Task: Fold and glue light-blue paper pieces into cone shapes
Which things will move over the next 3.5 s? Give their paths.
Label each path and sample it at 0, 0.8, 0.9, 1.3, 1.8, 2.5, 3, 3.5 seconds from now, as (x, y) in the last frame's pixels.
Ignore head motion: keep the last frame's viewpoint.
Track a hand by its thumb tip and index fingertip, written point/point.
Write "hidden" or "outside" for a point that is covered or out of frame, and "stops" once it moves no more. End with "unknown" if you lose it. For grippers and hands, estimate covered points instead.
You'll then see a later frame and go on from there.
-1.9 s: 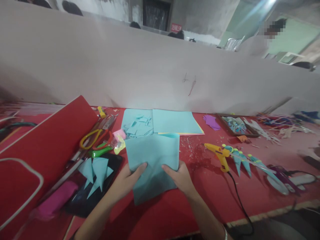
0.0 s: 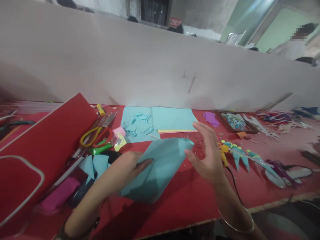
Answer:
light-blue paper sheet: hidden (153, 177) (153, 173) (151, 178) (152, 174) (155, 170) (155, 168) (153, 168)
right hand: (184, 149)/(189, 127) (176, 150)/(188, 161) (177, 150)/(187, 161) (172, 153)/(178, 162) (166, 162)/(163, 153) (156, 219)/(147, 192) (157, 217)/(148, 191) (157, 219)/(146, 194)

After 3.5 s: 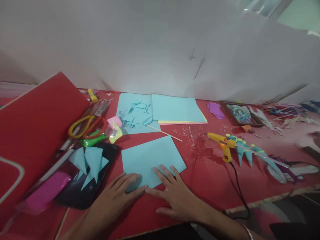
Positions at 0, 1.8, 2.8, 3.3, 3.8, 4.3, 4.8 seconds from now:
light-blue paper sheet: (151, 162) (150, 165) (152, 153) (158, 157) (161, 157) (167, 168) (175, 173)
left hand: (125, 191)/(146, 188) (133, 196)/(140, 182) (139, 171)/(146, 174) (122, 162)/(133, 168) (130, 152)/(140, 158) (156, 143)/(152, 149) (115, 126)/(114, 136)
right hand: (156, 215)/(145, 189) (179, 176)/(172, 166) (157, 169)/(158, 171) (179, 148)/(178, 154) (169, 149)/(170, 156) (164, 147)/(168, 151) (183, 148)/(197, 158)

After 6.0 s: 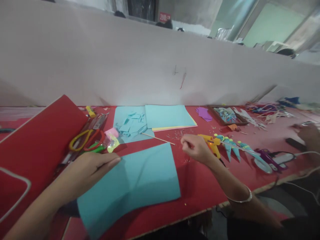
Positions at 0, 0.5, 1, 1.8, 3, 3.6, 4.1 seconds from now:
light-blue paper sheet: (133, 185) (160, 171) (165, 169) (169, 185) (163, 195) (164, 194) (166, 191)
bunch of light-blue paper cones: (83, 165) (81, 164) (90, 170) (94, 172) stops
left hand: (122, 157)/(110, 173) (111, 161)/(113, 162) (106, 170)/(101, 155) (153, 169)/(158, 160) (133, 169)/(133, 175) (135, 171)/(135, 175) (137, 170)/(136, 171)
right hand: (184, 142)/(182, 148) (165, 157)/(170, 163) (172, 154)/(175, 160) (165, 168)/(170, 173) (161, 160)/(166, 164) (162, 159)/(165, 162) (162, 158)/(165, 161)

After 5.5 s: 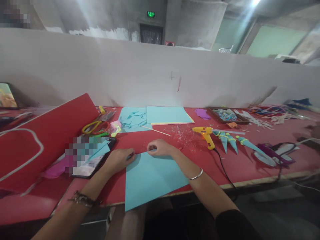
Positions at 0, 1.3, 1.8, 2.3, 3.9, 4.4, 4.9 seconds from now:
light-blue paper sheet: (154, 177) (151, 180) (151, 180) (152, 175) (142, 170) (146, 164) (141, 146)
bunch of light-blue paper cones: (97, 151) hidden (89, 150) stops
right hand: (149, 153)/(149, 154) (145, 154)/(145, 156) (146, 154)/(145, 156) (149, 150)/(148, 152) (149, 144)/(151, 147) (153, 140)/(155, 143) (156, 133)/(157, 139)

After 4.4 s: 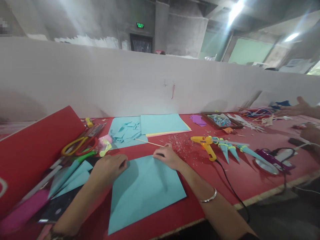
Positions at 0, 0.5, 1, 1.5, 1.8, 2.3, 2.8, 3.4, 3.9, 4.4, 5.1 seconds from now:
light-blue paper sheet: (145, 190) (137, 168) (129, 156) (129, 170) (134, 170) (135, 178) (138, 177) (141, 192) (144, 197) stops
left hand: (124, 162)/(123, 168) (114, 175)/(123, 171) (132, 163)/(137, 166) (136, 198)/(139, 181) (145, 196)/(146, 180) (147, 205)/(144, 188) (143, 192)/(142, 189) (95, 173)/(91, 185) (125, 168)/(128, 166) (136, 166)/(139, 158) (133, 167)/(140, 158)
right hand: (151, 157)/(154, 161) (154, 148)/(155, 155) (137, 168)/(141, 154) (128, 213)/(137, 177) (133, 208)/(140, 178) (137, 218)/(143, 183) (139, 198)/(139, 192) (172, 144)/(176, 151) (169, 155)/(169, 153) (173, 165)/(172, 155) (177, 170)/(172, 161)

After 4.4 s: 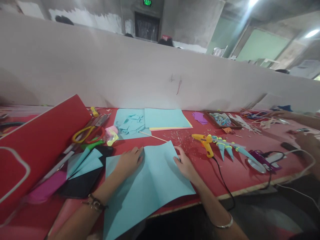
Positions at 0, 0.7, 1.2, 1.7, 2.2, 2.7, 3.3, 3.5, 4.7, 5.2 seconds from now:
light-blue paper sheet: (149, 185) (147, 184) (147, 184) (125, 186) (126, 187) (127, 186) (128, 187) (127, 187) (120, 190) (123, 185)
light-blue paper half sheet: hidden hidden hidden (169, 177) (171, 177) (171, 178) (176, 179) (179, 179) (161, 122) (165, 120)
left hand: (140, 156)/(142, 148) (138, 156)/(143, 149) (136, 162)/(144, 154) (142, 173)/(148, 161) (148, 175)/(148, 161) (148, 176)/(148, 162) (151, 177)/(149, 161) unknown
right hand: (174, 158)/(173, 148) (176, 162)/(172, 153) (178, 165)/(176, 158) (181, 170)/(176, 168) (183, 177)/(182, 168) (185, 180)/(181, 172) (190, 181)/(188, 173) (194, 181)/(191, 174) (167, 134)/(165, 127) (164, 145)/(159, 144)

